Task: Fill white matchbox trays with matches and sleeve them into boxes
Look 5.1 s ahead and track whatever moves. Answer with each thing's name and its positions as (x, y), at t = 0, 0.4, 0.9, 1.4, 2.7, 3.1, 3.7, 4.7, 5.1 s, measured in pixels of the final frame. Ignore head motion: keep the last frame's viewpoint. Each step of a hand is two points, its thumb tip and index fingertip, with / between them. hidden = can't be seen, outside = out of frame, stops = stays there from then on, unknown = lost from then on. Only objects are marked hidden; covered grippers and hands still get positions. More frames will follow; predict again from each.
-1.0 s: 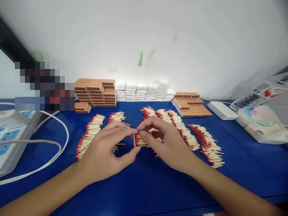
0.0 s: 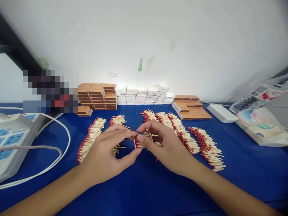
white matchbox tray full of matches: (143, 140) (143, 140) (142, 141) (142, 142) (148, 158) (147, 157) (147, 158) (128, 121) (132, 125)
orange matchbox sleeve: (84, 110) (84, 110) (84, 110) (84, 110) hidden hidden hidden (148, 121) (148, 125)
orange matchbox sleeve: (87, 113) (87, 113) (87, 113) (87, 113) hidden hidden (126, 106) (134, 109) (134, 109)
left hand: (137, 147)/(140, 136) (137, 146)/(141, 137) (138, 149)/(140, 135) (137, 148)/(140, 137) (144, 166)/(143, 151) (143, 166)/(143, 151) (144, 166)/(143, 151) (126, 128)/(122, 119) (130, 132)/(126, 121)
right hand: (138, 136)/(138, 133) (138, 137)/(137, 134) (137, 133)/(137, 133) (136, 134)/(137, 134) (82, 112)/(75, 119) (70, 119)/(66, 125) (131, 106)/(129, 110) (149, 126)/(146, 116) (149, 132)/(145, 120)

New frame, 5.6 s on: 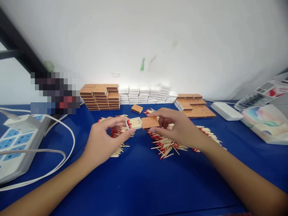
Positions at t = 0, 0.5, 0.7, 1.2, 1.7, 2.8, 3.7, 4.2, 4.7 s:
white matchbox tray full of matches: (134, 124) (133, 121) (132, 119) (134, 122) (135, 124) (134, 134) stops
orange matchbox sleeve: (150, 122) (150, 120) (150, 120) (150, 121) (151, 121) (149, 129) (148, 132) stops
left hand: (134, 129)/(129, 122) (134, 126)/(128, 117) (134, 125)/(127, 116) (135, 127)/(128, 118) (137, 131)/(132, 119) (141, 135)/(141, 127) (146, 136)/(140, 129) (142, 132)/(139, 129) (140, 128)/(140, 129)
right hand: (149, 129)/(146, 118) (149, 127)/(146, 115) (147, 128)/(146, 115) (147, 128)/(146, 116) (149, 129)/(145, 115) (146, 133)/(140, 126) (146, 130)/(139, 125) (143, 129)/(139, 127) (143, 129)/(140, 127)

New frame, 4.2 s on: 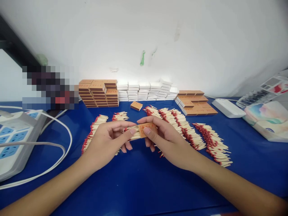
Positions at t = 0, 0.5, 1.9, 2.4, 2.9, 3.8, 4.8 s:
white matchbox tray full of matches: (134, 133) (135, 132) (136, 141) hidden hidden hidden hidden
orange matchbox sleeve: (147, 130) (148, 129) (144, 137) (145, 144) (141, 136) (202, 103) hidden
left hand: (141, 130)/(138, 127) (139, 125)/(139, 126) (144, 134)/(145, 127) (146, 150)/(146, 133) (141, 144)/(141, 123) (144, 138)/(141, 135) (138, 136)/(140, 136)
right hand: (142, 127)/(138, 125) (142, 126)/(139, 124) (141, 139)/(134, 119) (135, 160)/(135, 116) (134, 155)/(135, 116) (194, 106)/(206, 107) (178, 92)/(175, 93)

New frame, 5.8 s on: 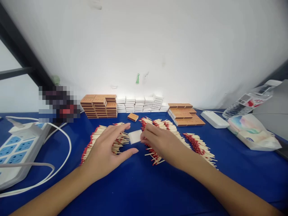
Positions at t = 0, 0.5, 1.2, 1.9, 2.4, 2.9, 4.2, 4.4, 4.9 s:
white matchbox tray: (135, 137) (135, 140) (133, 137) (139, 163) (138, 164) (139, 166) (141, 162) (140, 158) (142, 158)
red-tipped match: hidden hidden hidden hidden (159, 163) (162, 161) (163, 169) (157, 163) (143, 159)
left hand: (135, 148)/(131, 125) (133, 146)/(134, 135) (133, 144)/(130, 133) (134, 157)/(139, 152) (132, 170)/(143, 158) (134, 177)/(135, 165) (133, 168)/(133, 162) (133, 163)/(133, 158) (136, 163)/(136, 157)
right hand: (145, 138)/(144, 142) (142, 143)/(142, 144) (140, 143)/(141, 139) (136, 156)/(132, 149) (165, 160)/(167, 159) (169, 159)/(169, 165) (168, 170)/(174, 172) (160, 166)/(165, 167) (148, 159)/(150, 162)

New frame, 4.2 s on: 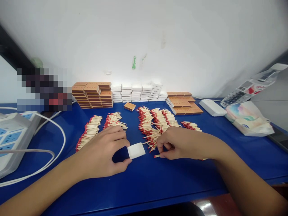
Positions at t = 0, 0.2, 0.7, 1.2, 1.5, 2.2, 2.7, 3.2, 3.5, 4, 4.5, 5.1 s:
white matchbox tray: (136, 151) (136, 147) (138, 147) (135, 142) (134, 140) (134, 142) (134, 142) (135, 142) (135, 142) (135, 142) stops
red-tipped match: (159, 156) (153, 151) (139, 147) (136, 146) (136, 144) (135, 146) (135, 146) (136, 146) (136, 146) (136, 147) (139, 147) (138, 147)
red-tipped match: hidden hidden hidden hidden hidden hidden hidden hidden (164, 139) (160, 138) (147, 137) (138, 145)
left hand: (129, 156)/(129, 151) (129, 152)/(129, 147) (132, 151)/(131, 146) (129, 146)/(129, 141) (128, 144)/(127, 139) (128, 145)/(128, 139) (128, 145)/(128, 140) (128, 145)/(128, 140) (128, 146)/(128, 141) (128, 146)/(128, 141) (130, 147)/(131, 141) (130, 145)/(131, 140)
right hand: (164, 157)/(170, 158) (156, 153)/(161, 154) (144, 148)/(146, 150) (157, 134)/(159, 137) (152, 153)/(159, 151) (162, 143)/(161, 148) (154, 138)/(156, 143) (166, 134)/(169, 136) (166, 139)/(170, 142) (165, 140)/(166, 142) (152, 140)/(153, 142) (157, 137)/(156, 138)

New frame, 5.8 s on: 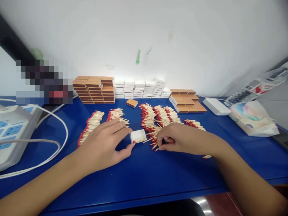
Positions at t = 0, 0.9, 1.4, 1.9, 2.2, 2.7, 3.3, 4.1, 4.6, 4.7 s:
white matchbox tray: (138, 136) (138, 137) (138, 138) (140, 140) (142, 141) (140, 139) (141, 138) (142, 140) stops
red-tipped match: (140, 141) (140, 142) (140, 142) (141, 144) (143, 146) (142, 144) (142, 143) (143, 145) stops
red-tipped match: (139, 140) (139, 141) (140, 141) (141, 143) (142, 145) (141, 142) (142, 142) (143, 144) stops
red-tipped match: (159, 148) (158, 150) (158, 149) (149, 143) (143, 141) (141, 141) (141, 141) (142, 142) stops
red-tipped match: hidden hidden hidden hidden hidden (158, 144) (157, 144) (153, 145) (146, 142) (145, 142)
left hand: (132, 140)/(131, 134) (132, 140)/(131, 134) (132, 141)/(132, 135) (133, 143)/(134, 138) (135, 145)/(137, 139) (133, 142)/(135, 137) (133, 142)/(136, 136) (134, 143)/(136, 137) (137, 145)/(138, 139) (135, 144)/(137, 137)
right hand: (163, 147)/(165, 152) (165, 148)/(163, 152) (163, 149)/(165, 154) (154, 142)/(154, 145) (149, 141)/(148, 144) (165, 139)/(161, 144) (162, 143)/(159, 148) (158, 144)/(156, 148) (148, 139)/(147, 139) (155, 135)/(153, 137)

